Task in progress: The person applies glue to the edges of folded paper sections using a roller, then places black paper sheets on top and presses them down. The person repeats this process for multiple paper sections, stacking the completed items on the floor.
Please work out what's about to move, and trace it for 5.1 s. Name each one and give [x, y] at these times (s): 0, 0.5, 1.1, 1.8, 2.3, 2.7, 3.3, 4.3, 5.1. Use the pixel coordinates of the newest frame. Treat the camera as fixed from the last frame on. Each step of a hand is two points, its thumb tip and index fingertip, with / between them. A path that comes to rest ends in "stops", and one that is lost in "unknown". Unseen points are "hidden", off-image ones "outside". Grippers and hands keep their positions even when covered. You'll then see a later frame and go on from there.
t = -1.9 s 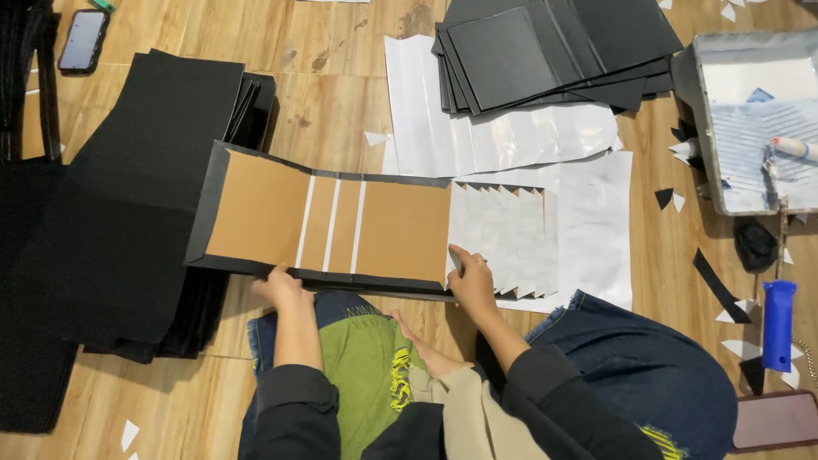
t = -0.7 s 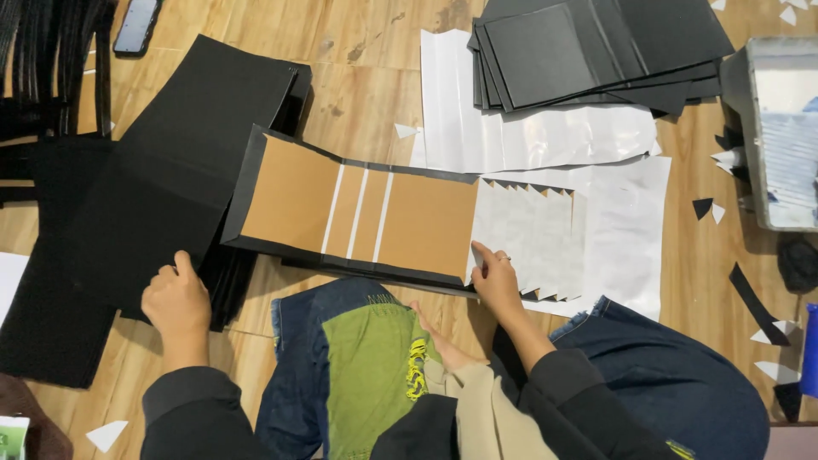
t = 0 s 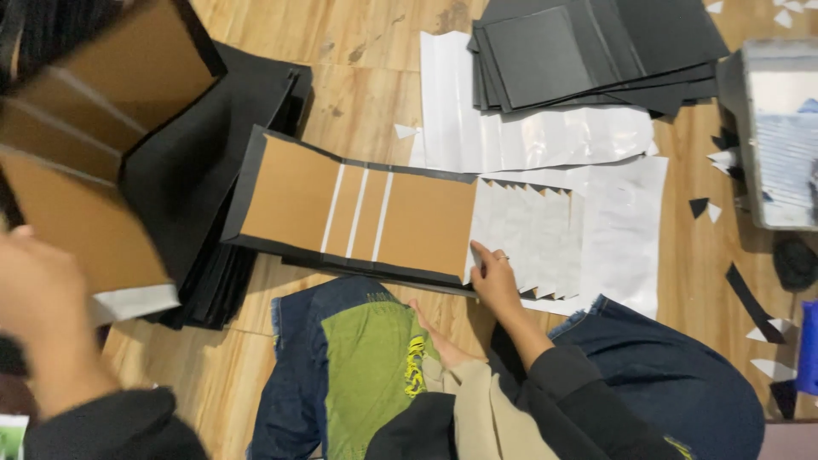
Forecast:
glue roller with blue handle: [813, 307] [813, 307] [813, 307] [813, 307] [813, 307] [813, 307] outside outside [707, 252]
black-edged cardboard cover with white flap: [83, 141] [330, 151] [444, 187] [338, 209] stops
left hand: [24, 236]/[31, 247] [263, 258]/[274, 281] [287, 196]/[311, 172] [289, 253]/[268, 254] [430, 263]/[434, 230] [426, 262]/[433, 226] [427, 266]/[438, 224] [441, 262]/[438, 220] [428, 269]/[438, 221]
right hand: [476, 268]/[474, 241] [421, 369]/[492, 290] [518, 310]/[536, 287] [460, 247]/[475, 213] [463, 243]/[476, 224] outside outside [786, 221]/[797, 219] unknown

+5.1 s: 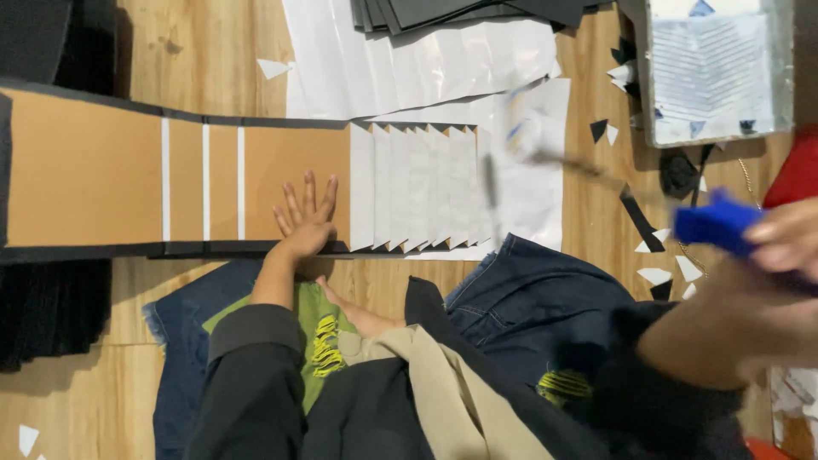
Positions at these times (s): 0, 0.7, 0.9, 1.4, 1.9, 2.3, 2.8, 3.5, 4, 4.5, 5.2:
glue roller with blue handle: [600, 201] [480, 264] [517, 248] [489, 259] [506, 262] [597, 253] [618, 261] [655, 224] [497, 133] [488, 99] [528, 269]
left hand: [329, 235]/[333, 177] [333, 231]/[332, 174] [323, 233]/[332, 174] [323, 231]/[331, 175] [333, 200]/[330, 173] [333, 199]/[328, 172] [336, 199]/[330, 172] [336, 200]/[330, 173] [327, 231]/[331, 173] stops

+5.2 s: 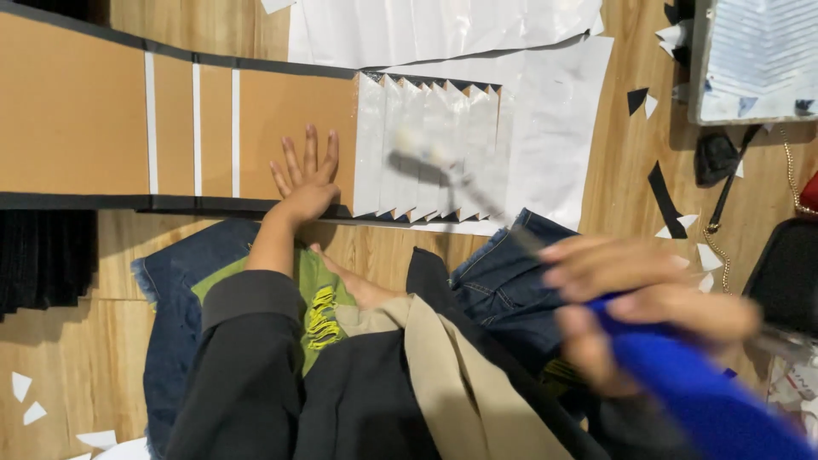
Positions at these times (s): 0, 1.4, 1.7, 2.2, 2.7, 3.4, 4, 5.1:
glue roller with blue handle: [582, 287] [595, 219] [605, 234] [613, 247] [471, 289] [475, 246] [526, 328] outside
right hand: [596, 332]/[633, 311] [614, 266]/[620, 273] [635, 279]/[648, 284] [641, 297]/[656, 316] [467, 370]/[495, 380] [465, 323]/[473, 325] [543, 405]/[559, 419] outside

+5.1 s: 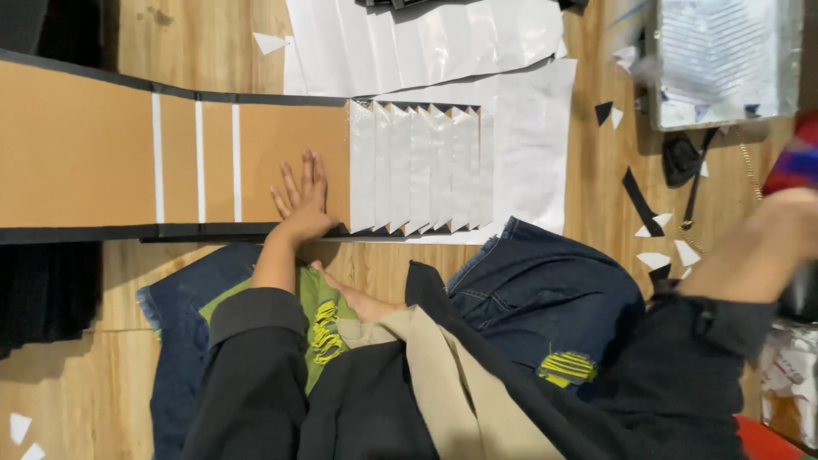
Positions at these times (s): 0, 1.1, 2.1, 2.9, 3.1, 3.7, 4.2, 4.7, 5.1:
glue roller with blue handle: [780, 160] [686, 173] stops
fanned stack of black-edged cardboard covers: [271, 164] [271, 164] [269, 159] [278, 155] [278, 149] [316, 126] outside outside outside
black-edged cardboard cover with white flap: [197, 161] [197, 161] [193, 158] [204, 153] [205, 149] [232, 115] outside outside outside
left hand: [330, 226]/[318, 156] [336, 221]/[320, 153] [327, 221]/[337, 229] [267, 193]/[272, 207] [272, 191]/[258, 208] [240, 182]/[213, 182] outside [35, 128]/outside [15, 152]/outside
right hand: outside [433, 235]/[430, 235] [404, 234]/[413, 230] [429, 215]/[454, 203] [435, 210]/[459, 199] [462, 228]/[490, 225] outside [396, 237]/[400, 223] [404, 228]/[405, 215]

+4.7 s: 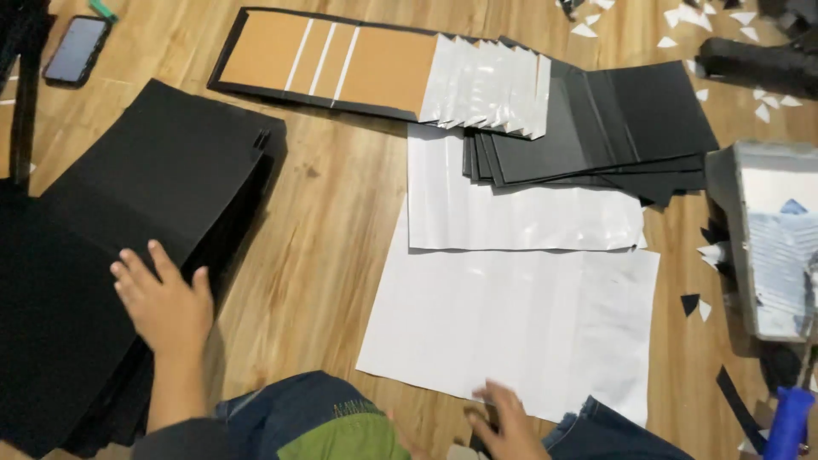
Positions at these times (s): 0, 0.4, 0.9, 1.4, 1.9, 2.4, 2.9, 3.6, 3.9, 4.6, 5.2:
black-edged cardboard cover with white flap: [128, 236] [128, 236] [158, 226] [439, 209] [445, 282] [479, 294] [489, 294] [478, 286] [482, 289] [443, 293] [574, 312]
black-edged cardboard cover with white flap: hidden hidden hidden [101, 271] [101, 271] [101, 271] [101, 271] [101, 271] [101, 271] [101, 271] [109, 285]
left hand: [201, 264]/[143, 244] [180, 281]/[149, 273] [200, 242]/[188, 259] [379, 299]/[378, 290] [362, 317]/[357, 303] [415, 350]/[383, 312] [429, 345]/[434, 325] [413, 340]/[426, 321] [420, 343]/[433, 324] [247, 306]/[248, 296] [149, 370]/[131, 357]
right hand: [470, 404]/[473, 387] [477, 394]/[479, 378] [476, 398]/[479, 386] [579, 387]/[522, 369] [537, 367]/[552, 351] [517, 375]/[529, 351] [524, 379]/[544, 356] [563, 343]/[563, 341] [568, 341]/[558, 347] [568, 359]/[594, 357] [484, 392]/[538, 358]

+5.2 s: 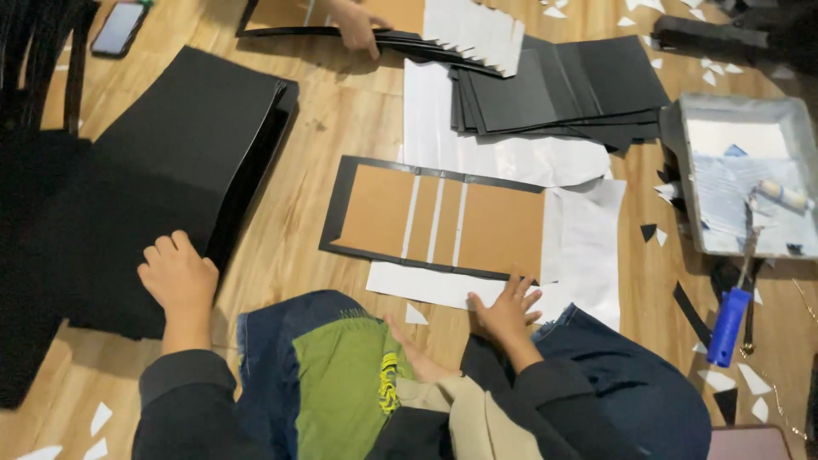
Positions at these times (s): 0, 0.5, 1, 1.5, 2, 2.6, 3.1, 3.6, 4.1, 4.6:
black-edged cardboard cover with white flap: [160, 192] [263, 159] [460, 225] [401, 211] [426, 217] stops
black-edged cardboard cover with white flap: hidden [159, 177] [159, 177] [159, 177] [159, 177] [159, 177] [176, 180] [449, 229] [481, 222] [399, 213]
left hand: [191, 262]/[179, 246] [267, 195]/[251, 190] [415, 247]/[414, 238] [343, 237]/[330, 238] [374, 253]/[373, 263] [257, 206]/[255, 216] [225, 251]/[214, 223] [381, 245]/[376, 239] [364, 220]/[383, 219] [340, 255]/[337, 258]
right hand: [471, 294]/[518, 267] [472, 303]/[451, 290] [506, 285]/[525, 255] [522, 261]/[531, 254] [534, 273]/[540, 265] [532, 275]/[539, 267] [524, 269]/[531, 261] [456, 350]/[441, 331] [531, 301]/[539, 271] [511, 268]/[520, 256]

